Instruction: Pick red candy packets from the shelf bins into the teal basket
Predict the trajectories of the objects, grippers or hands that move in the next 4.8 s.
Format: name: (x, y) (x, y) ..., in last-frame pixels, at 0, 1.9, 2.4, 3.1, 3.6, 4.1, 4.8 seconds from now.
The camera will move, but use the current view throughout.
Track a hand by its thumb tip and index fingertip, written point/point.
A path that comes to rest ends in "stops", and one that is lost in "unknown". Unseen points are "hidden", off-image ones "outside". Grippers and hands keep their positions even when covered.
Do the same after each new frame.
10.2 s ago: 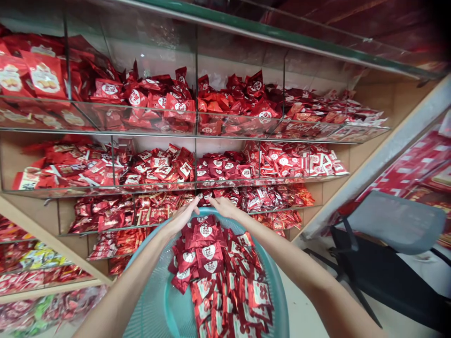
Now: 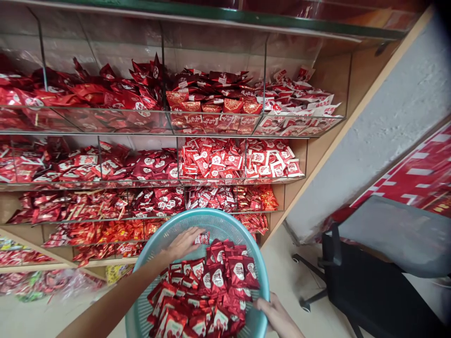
red and white candy packet: hidden hidden hidden hidden hidden (211, 192) (199, 224)

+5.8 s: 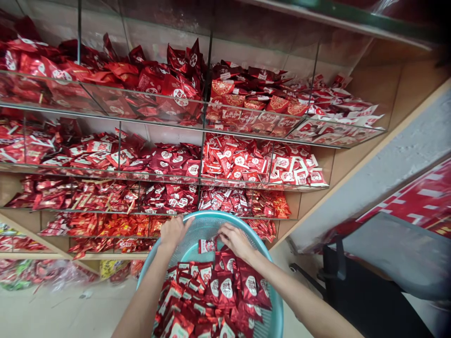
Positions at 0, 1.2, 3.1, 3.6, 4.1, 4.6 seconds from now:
red and white candy packet: (217, 236) (203, 241) stops
red and white candy packet: hidden hidden (198, 245) (191, 254) stops
right hand: (222, 236)/(218, 237) (217, 205)/(215, 203) (206, 235)/(204, 237) (201, 249)/(200, 254) (211, 204)/(211, 207) (210, 203)/(210, 207)

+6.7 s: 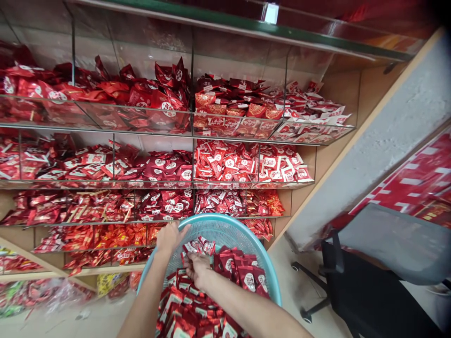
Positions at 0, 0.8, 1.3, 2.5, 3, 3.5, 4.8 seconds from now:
red and white candy packet: hidden hidden hidden (230, 215) (225, 231) (222, 234) (217, 240)
right hand: (187, 251)/(188, 256) (200, 201)/(202, 207) (201, 202)/(201, 206) (233, 209)/(233, 212) (228, 230)/(227, 227) (236, 240)/(215, 226) (221, 230)/(219, 224)

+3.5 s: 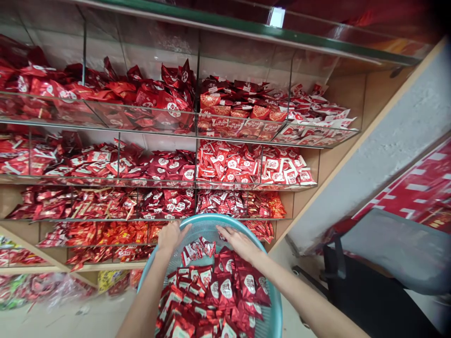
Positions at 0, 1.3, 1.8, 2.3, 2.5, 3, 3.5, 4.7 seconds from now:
red and white candy packet: (223, 235) (218, 240) (221, 241) (224, 243) (225, 244) (215, 240) (202, 237) (200, 236)
right hand: (236, 241)/(216, 226) (222, 230)/(220, 225) unknown

